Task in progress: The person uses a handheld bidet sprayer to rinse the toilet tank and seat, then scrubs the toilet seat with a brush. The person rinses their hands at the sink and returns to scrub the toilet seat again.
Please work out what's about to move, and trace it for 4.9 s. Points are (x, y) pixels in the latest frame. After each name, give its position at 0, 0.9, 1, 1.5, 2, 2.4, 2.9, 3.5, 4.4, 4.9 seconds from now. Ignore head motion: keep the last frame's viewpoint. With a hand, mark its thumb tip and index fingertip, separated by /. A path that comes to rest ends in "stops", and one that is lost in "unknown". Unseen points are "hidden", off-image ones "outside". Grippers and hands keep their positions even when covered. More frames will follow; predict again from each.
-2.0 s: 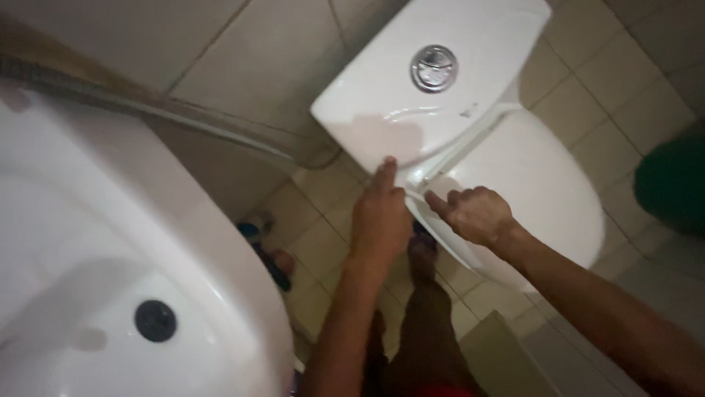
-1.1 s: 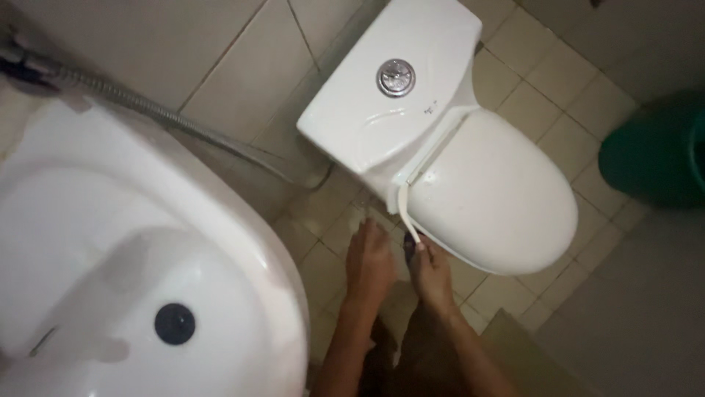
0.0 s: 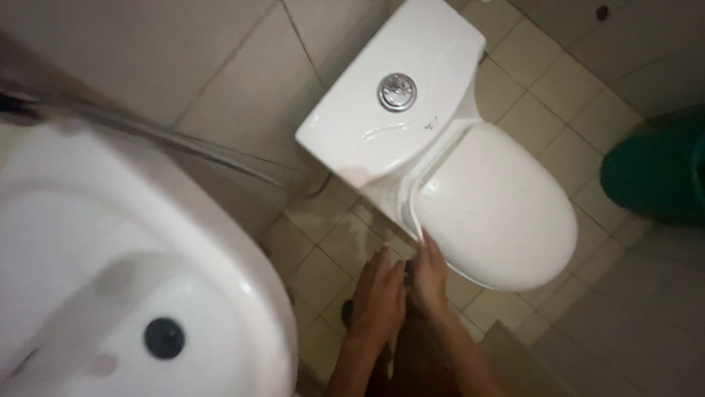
white scrub brush: (415, 216) (344, 270) (298, 313) (202, 357) (211, 334) (210, 344) (199, 346) stops
chrome handheld bidet sprayer: hidden outside outside outside outside outside outside outside (377, 264) (445, 236)
left hand: (399, 285)/(399, 263) outside/(390, 396) outside outside outside outside outside outside outside outside
right hand: (424, 242)/(422, 231) outside/(364, 374) outside outside outside outside/(202, 369) outside outside (384, 317)/(375, 249) (447, 252)/(442, 248)

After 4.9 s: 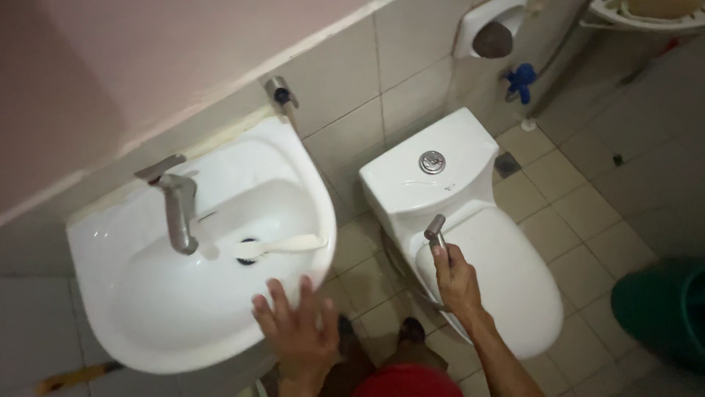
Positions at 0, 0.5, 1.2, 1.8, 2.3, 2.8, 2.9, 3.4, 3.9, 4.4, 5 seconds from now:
chrome handheld bidet sprayer: (438, 240) (434, 231) (470, 234) (487, 244) (446, 229) (440, 222) (440, 220) (439, 206) (439, 215) (454, 213) (479, 221)
left hand: (330, 305)/(317, 292) (376, 304)/(373, 281) (416, 283)/(414, 285) (473, 261)/(477, 276) (444, 247)/(454, 261) (430, 236)/(436, 253) (433, 234)/(436, 253) (433, 219)/(436, 237) (432, 228)/(435, 251) (439, 225)/(448, 238) (470, 256)/(471, 257)
right hand: (437, 249)/(436, 254) (431, 240)/(433, 245) (477, 237)/(458, 242) (495, 253)/(474, 254) (456, 238)/(443, 238) (445, 175)/(444, 152) (444, 176)/(443, 154) (448, 180)/(441, 161) (454, 203)/(452, 193) (457, 224)/(444, 223) (483, 225)/(475, 229)

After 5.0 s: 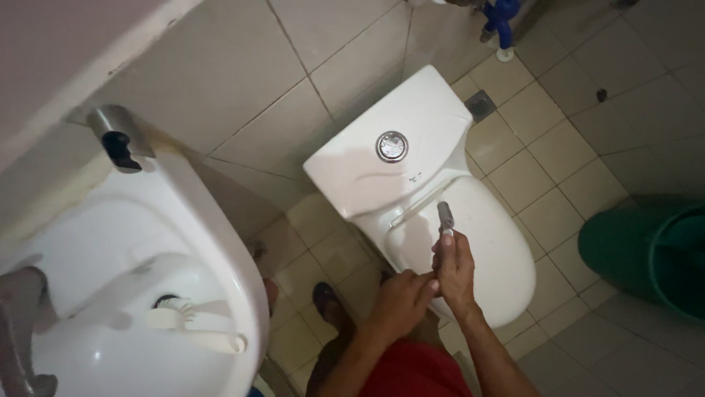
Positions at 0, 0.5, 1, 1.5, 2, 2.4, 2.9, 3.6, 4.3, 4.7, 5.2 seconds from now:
chrome handheld bidet sprayer: (445, 228) (482, 232) (427, 262) (373, 288) (403, 274) (429, 283) (377, 308) (420, 294) (424, 275) (456, 233) (386, 225)
left hand: (434, 283)/(436, 276) (423, 303)/(420, 295) (407, 319)/(403, 293) (363, 367)/(362, 341) (370, 361)/(370, 335) (382, 350)/(382, 325) (380, 361)/(379, 338) (386, 362)/(385, 338) (388, 363)/(386, 338) (372, 345)/(370, 322) (360, 344)/(354, 318)
right hand: (449, 236)/(441, 234) (483, 239)/(470, 235) (431, 274)/(423, 267) (375, 304)/(371, 293) (403, 292)/(400, 281) (428, 300)/(425, 286) (380, 321)/(386, 306) (416, 307)/(421, 294) (418, 290)/(424, 275) (454, 246)/(454, 235) (392, 244)/(391, 231)

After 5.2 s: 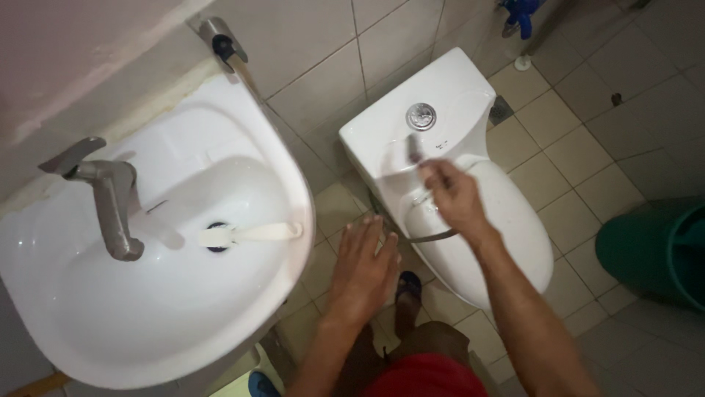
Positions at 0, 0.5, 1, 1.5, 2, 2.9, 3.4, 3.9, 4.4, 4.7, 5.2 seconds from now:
chrome handheld bidet sprayer: (420, 160) (383, 175) (479, 152) (452, 213) (472, 214) (400, 228) (381, 202) (375, 173) (423, 116) (420, 115) (360, 148)
left hand: (396, 258)/(391, 235) (404, 286)/(400, 265) (410, 291)/(406, 272) (416, 290)/(413, 272) (423, 298)/(426, 282) (382, 302)/(380, 280) (378, 255)/(374, 243) (388, 232)/(388, 225) (396, 231)/(394, 227) (393, 229)/(392, 226) (383, 227)/(383, 223)
right hand: (425, 174)/(424, 168) (385, 186)/(387, 181) (475, 159)/(473, 161) (449, 223)/(452, 217) (467, 224)/(471, 218) (393, 241)/(402, 226) (377, 214)/(381, 204) (378, 182)/(378, 178) (423, 125)/(423, 124) (417, 123)/(417, 122) (364, 156)/(365, 151)

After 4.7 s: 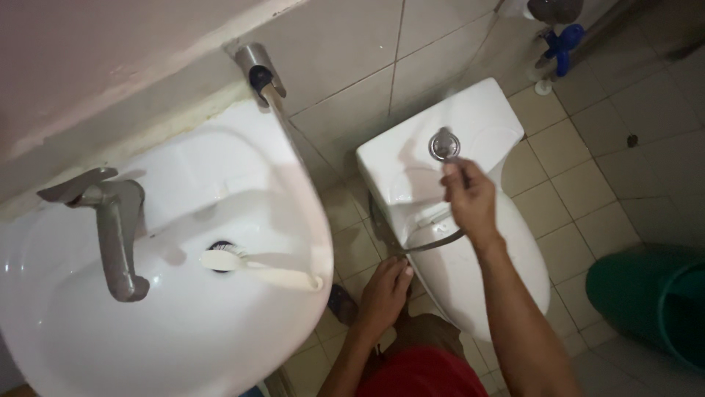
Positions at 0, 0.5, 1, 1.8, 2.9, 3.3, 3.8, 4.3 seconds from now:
chrome handheld bidet sprayer: (449, 158) (382, 181) (500, 142) (507, 185) (542, 202) (565, 210) (559, 217) (468, 224)
left hand: (407, 269)/(404, 262) (396, 264)/(395, 257) (408, 260)/(405, 254) (433, 262)/(427, 257) (446, 283)/(436, 273) (454, 293)/(444, 282) (450, 294)/(440, 283) (438, 290)/(427, 282)
right hand: (446, 167)/(445, 163) (386, 193)/(386, 184) (497, 147)/(489, 153) (507, 194)/(501, 192) (550, 209)/(529, 207) (580, 212)/(553, 210) (567, 225)/(545, 220) (469, 236)/(462, 225)

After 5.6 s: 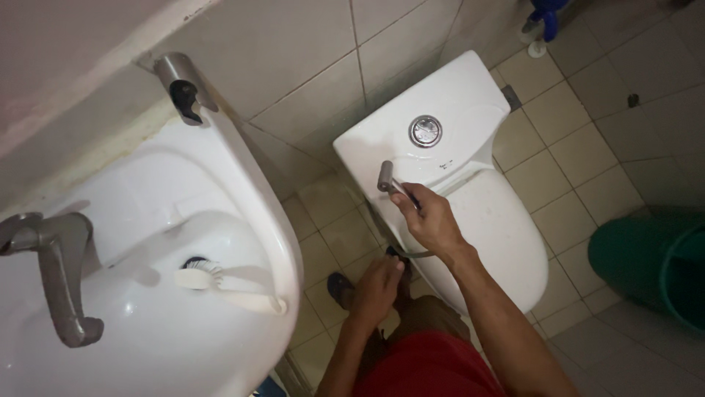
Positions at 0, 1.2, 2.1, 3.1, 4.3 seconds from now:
chrome handheld bidet sprayer: (397, 186) (415, 153) (425, 220) (365, 202) (388, 197)
left hand: (398, 263)/(398, 262) (413, 240)/(410, 235) (415, 261)/(413, 256) (396, 265)/(398, 265) (393, 237)/(402, 238)
right hand: (396, 196)/(400, 188) (411, 166)/(417, 157) (423, 233)/(428, 218) (366, 218)/(369, 201) (390, 210)/(388, 201)

